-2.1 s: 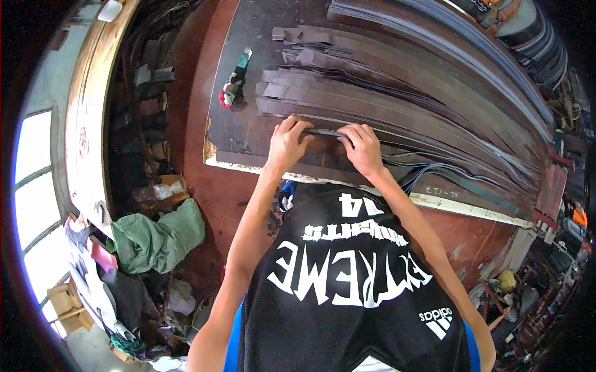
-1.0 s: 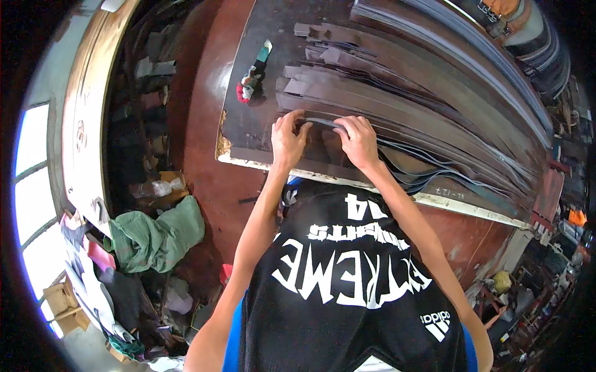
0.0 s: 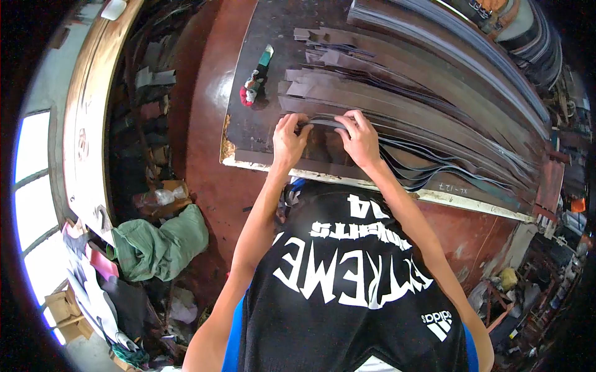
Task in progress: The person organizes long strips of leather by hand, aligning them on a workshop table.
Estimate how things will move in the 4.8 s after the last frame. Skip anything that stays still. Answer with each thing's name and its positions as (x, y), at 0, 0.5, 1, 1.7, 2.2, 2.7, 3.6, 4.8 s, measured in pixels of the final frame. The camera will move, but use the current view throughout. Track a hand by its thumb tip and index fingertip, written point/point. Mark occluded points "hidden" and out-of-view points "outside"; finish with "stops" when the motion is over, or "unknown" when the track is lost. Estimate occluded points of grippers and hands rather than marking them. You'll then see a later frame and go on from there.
bundle of long dark leather strips: (402, 149) (403, 149) (406, 148) (409, 152) (409, 152) (410, 153) (415, 158) (417, 157)
left hand: (310, 125)/(304, 118) (308, 127)/(308, 120) (314, 128)/(311, 120) (317, 126)/(312, 115) (316, 126)/(313, 118) (316, 126)/(312, 121) (324, 127)/(320, 113) (325, 129)/(321, 119)
right hand: (337, 131)/(338, 119) (338, 135)/(337, 124) (342, 137)/(344, 128) (345, 133)/(345, 120) (345, 133)/(346, 120) (345, 134)/(347, 123) (353, 136)/(354, 126) (355, 137)/(358, 127)

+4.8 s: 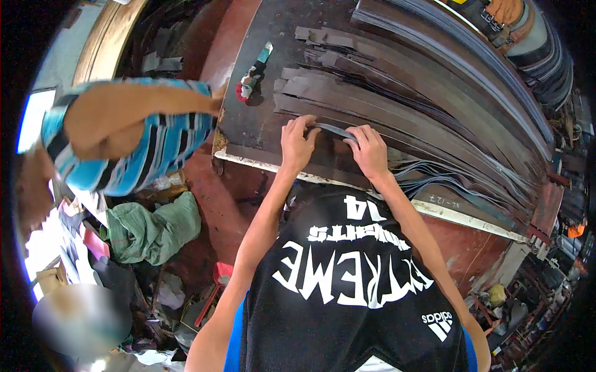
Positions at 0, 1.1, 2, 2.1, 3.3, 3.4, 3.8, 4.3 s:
bundle of long dark leather strips: (408, 166) (412, 171) (414, 172) (414, 172) (379, 147) (378, 147) (370, 146) (367, 149)
left hand: (316, 130)/(313, 120) (323, 131)/(322, 121) (326, 130)/(324, 123) (325, 130)/(323, 123) (274, 118)/(276, 105) (270, 110)/(273, 98) (276, 105)/(276, 97) (274, 106)/(275, 100)
right hand: (346, 141)/(349, 131) (354, 142)/(357, 132) (356, 142)/(360, 129) (356, 141)/(360, 129) (314, 131)/(312, 121) (314, 131)/(311, 121) (307, 129)/(304, 120) (307, 132)/(305, 122)

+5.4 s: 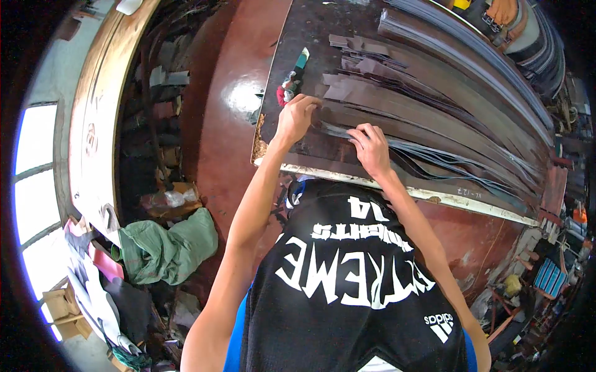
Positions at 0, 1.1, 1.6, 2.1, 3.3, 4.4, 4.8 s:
left hand: (313, 107)/(318, 101) (318, 118)/(319, 113) (315, 123)/(319, 118) (316, 124)/(319, 121) (328, 137)/(332, 126) stops
right hand: (352, 141)/(350, 132) (354, 138)/(351, 130) (353, 137)/(351, 128) (353, 138)/(351, 129) (353, 138)/(351, 129) (459, 172)/(461, 162) (474, 179)/(480, 169)

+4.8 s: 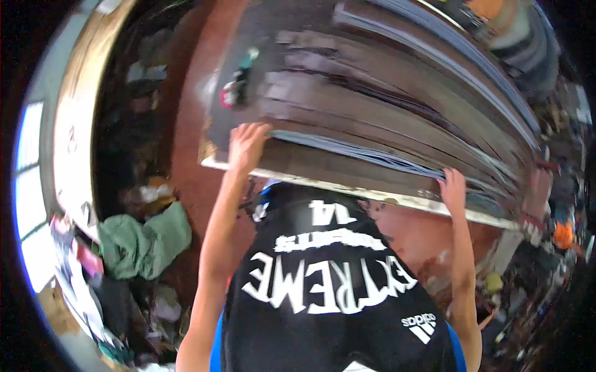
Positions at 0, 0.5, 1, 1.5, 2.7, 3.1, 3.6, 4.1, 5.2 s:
bundle of long dark leather strips: (365, 154) (398, 161) (411, 165) (412, 160) (423, 167) (442, 180) (454, 184) (392, 188) (431, 179)
left hand: (266, 138)/(269, 126) (264, 135)/(266, 126) (262, 134)/(264, 125) (258, 134)/(261, 124) (259, 133)/(262, 124) (244, 132)/(244, 119) (244, 133)/(242, 121) (245, 135)/(241, 122) (251, 129)/(247, 118)
right hand: (440, 181)/(446, 170) (459, 184)/(459, 178) (452, 191)/(457, 184) (463, 187)/(472, 177) (474, 195)/(478, 189) (495, 203)/(497, 197) (506, 214)/(508, 209) (494, 211)/(499, 202) (483, 200)/(486, 191)

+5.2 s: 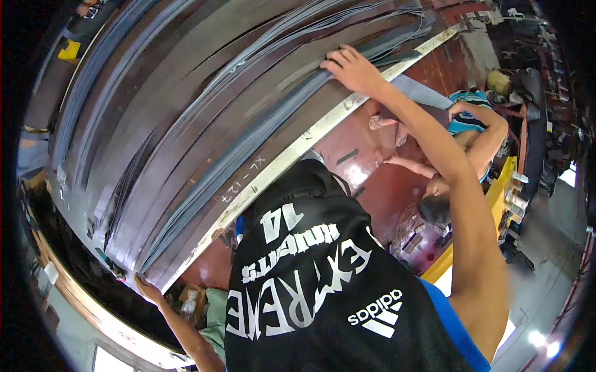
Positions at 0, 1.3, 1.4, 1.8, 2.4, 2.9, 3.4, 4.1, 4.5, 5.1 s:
bundle of long dark leather strips: (237, 153) (250, 145) (250, 144) (250, 143) (255, 139) (246, 148) (226, 167) (185, 213) (164, 244) (159, 255)
right hand: (335, 75)/(321, 63) (400, 38)/(395, 18) (401, 40)/(396, 17) (404, 37)/(401, 11) (412, 35)/(406, 25) (404, 43)/(392, 29) (380, 58)/(371, 42) (292, 118)/(275, 101) (181, 232)/(162, 222) (159, 268)/(144, 263)

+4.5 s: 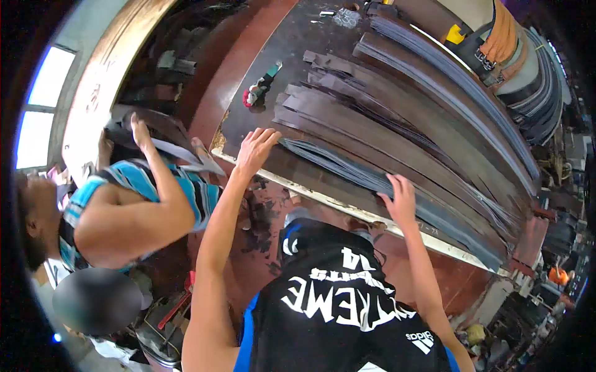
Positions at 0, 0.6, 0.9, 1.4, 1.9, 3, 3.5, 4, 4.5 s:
right hand: (380, 195)/(390, 175) (320, 171)/(324, 150) (316, 173)/(318, 150) (303, 162)/(304, 145) (329, 138)/(333, 127) (333, 125)/(334, 116) (331, 117)/(333, 119) (338, 116)/(336, 114) (335, 120)/(336, 116)

